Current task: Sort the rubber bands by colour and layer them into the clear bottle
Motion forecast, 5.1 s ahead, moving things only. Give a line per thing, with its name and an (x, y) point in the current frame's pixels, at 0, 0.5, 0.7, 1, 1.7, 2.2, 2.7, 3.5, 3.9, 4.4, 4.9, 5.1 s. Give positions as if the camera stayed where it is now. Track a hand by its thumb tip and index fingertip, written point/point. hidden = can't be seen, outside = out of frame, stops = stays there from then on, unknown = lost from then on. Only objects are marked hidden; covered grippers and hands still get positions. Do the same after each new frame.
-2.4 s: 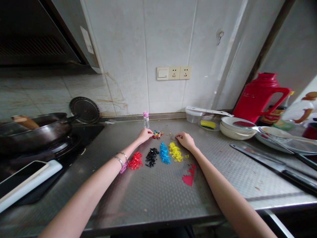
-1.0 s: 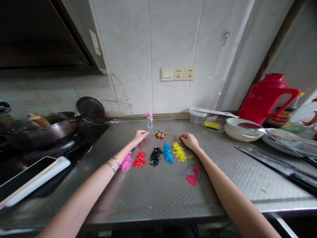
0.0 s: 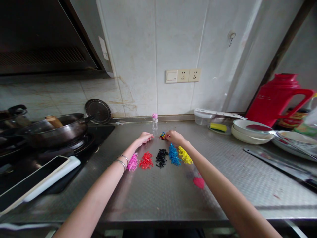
left hand: (153, 135)/(153, 138) (153, 136)/(153, 139) (153, 136)/(153, 138) (153, 136)/(153, 138) (153, 137)/(153, 139) (159, 135)/(159, 135) (162, 135)/(163, 136) (169, 143)/(172, 143) (152, 133)/(153, 136) (151, 134)/(151, 137) stops
right hand: (168, 138)/(165, 137) (167, 138)/(166, 138) (167, 137)/(166, 137) (168, 134)/(168, 135) (178, 138)/(178, 140) (182, 137)/(182, 140) (183, 137)/(182, 139) (183, 137)/(183, 139) (184, 137)/(183, 140) (179, 135)/(178, 135) (167, 135)/(166, 135) (167, 134)/(165, 134)

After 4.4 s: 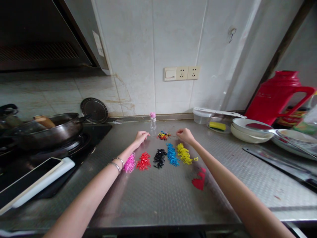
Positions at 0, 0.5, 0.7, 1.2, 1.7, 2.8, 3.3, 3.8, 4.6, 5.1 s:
blue rubber band: hidden hidden (164, 132) (166, 129) (169, 142) hidden hidden hidden hidden hidden
left hand: (149, 134)/(150, 137) (148, 135)/(150, 137) (148, 135)/(150, 137) (148, 135)/(149, 137) (149, 135)/(149, 137) (159, 133)/(162, 133) (162, 132)/(162, 133) (167, 135)/(169, 136) (144, 134)/(145, 133) (139, 136)/(139, 135)
right hand: (177, 134)/(176, 135) (166, 134)/(164, 134) (166, 133)/(164, 133) (168, 130)/(166, 129) (171, 141)/(168, 140) (182, 135)/(182, 139) (182, 135)/(182, 139) (183, 136)/(182, 139) (183, 136)/(182, 139) (180, 139)/(178, 139)

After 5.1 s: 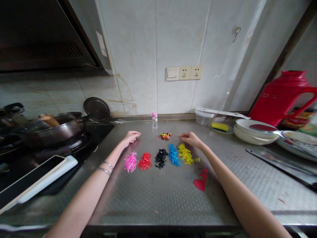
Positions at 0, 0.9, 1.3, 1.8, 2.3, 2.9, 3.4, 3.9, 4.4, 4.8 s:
left hand: (140, 136)/(141, 135) (140, 136)/(141, 136) (140, 136)/(141, 136) (139, 136)/(141, 136) (140, 136)/(141, 136) (139, 136)/(141, 135) (141, 136)/(142, 136) (156, 136)/(157, 137) (147, 151)/(148, 151) (149, 152)/(149, 151)
right hand: (181, 139)/(180, 139) (178, 145)/(175, 145) (177, 145)/(175, 142) (174, 145)/(171, 141) (172, 140)/(169, 140) (170, 140)/(168, 140) (165, 145)/(164, 146) (171, 138)/(170, 139) (173, 139)/(171, 140) (173, 140)/(170, 141)

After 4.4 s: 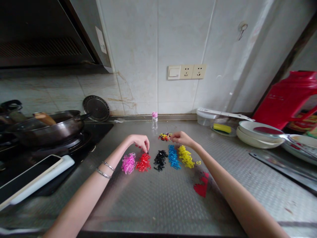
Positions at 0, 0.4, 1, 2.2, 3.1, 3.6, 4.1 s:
black rubber band: (148, 153) (149, 151) (162, 151) hidden hidden hidden hidden
red rubber band: hidden hidden hidden (161, 138) (148, 146) hidden hidden
left hand: (146, 152)/(147, 152) (148, 153)/(148, 152) (161, 150)/(161, 150) (150, 138)/(150, 138) (147, 139)/(147, 140) (156, 139)/(157, 138) (158, 138)/(159, 139)
right hand: (173, 140)/(170, 141) (173, 141)/(170, 142) (172, 140)/(170, 138) (164, 137)/(162, 137) (150, 146)/(148, 147) (183, 137)/(184, 140) (184, 137)/(185, 141)

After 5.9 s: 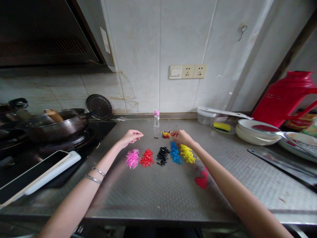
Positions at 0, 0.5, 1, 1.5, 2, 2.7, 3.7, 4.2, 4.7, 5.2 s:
black rubber band: (157, 138) (157, 138) (157, 138) (157, 138) (157, 137) (157, 137) (164, 139) hidden hidden hidden
left hand: (143, 136)/(143, 137) (141, 136)/(141, 136) (141, 136)/(141, 137) (141, 136)/(141, 137) (145, 136)/(145, 137) (155, 138)/(156, 138) (163, 140)/(164, 140) (159, 137)/(160, 137) (162, 136)/(162, 137) (161, 141)/(162, 142)
right hand: (174, 138)/(172, 137) (169, 136)/(167, 136) (173, 136)/(171, 134) (165, 138)/(162, 136) (152, 148)/(147, 146) (177, 133)/(174, 132) (172, 138)/(169, 136) (171, 138)/(168, 136) (169, 141)/(165, 139) (173, 136)/(170, 136)

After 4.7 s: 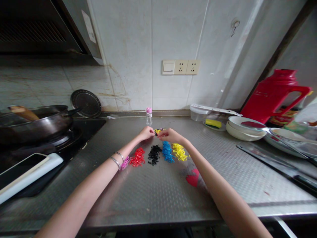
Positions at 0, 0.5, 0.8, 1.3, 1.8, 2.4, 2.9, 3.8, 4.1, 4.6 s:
black rubber band: (155, 134) (154, 139) (154, 145) hidden hidden hidden hidden hidden hidden hidden
left hand: (154, 135)/(155, 135) (153, 140)/(154, 141) (152, 146)/(154, 146) (148, 139)/(149, 140) (147, 138)/(147, 139) (148, 136)/(148, 136) (155, 134)/(156, 134) (153, 144)/(154, 145) (152, 145)/(153, 145) (145, 137)/(145, 137)
right hand: (161, 139)/(157, 138) (165, 134)/(162, 134) (161, 135)/(157, 135) (159, 136)/(156, 135) (160, 132)/(157, 131) (163, 134)/(160, 134) (171, 130)/(168, 130) (168, 133)/(165, 132) (162, 136)/(160, 136) (162, 135)/(159, 136)

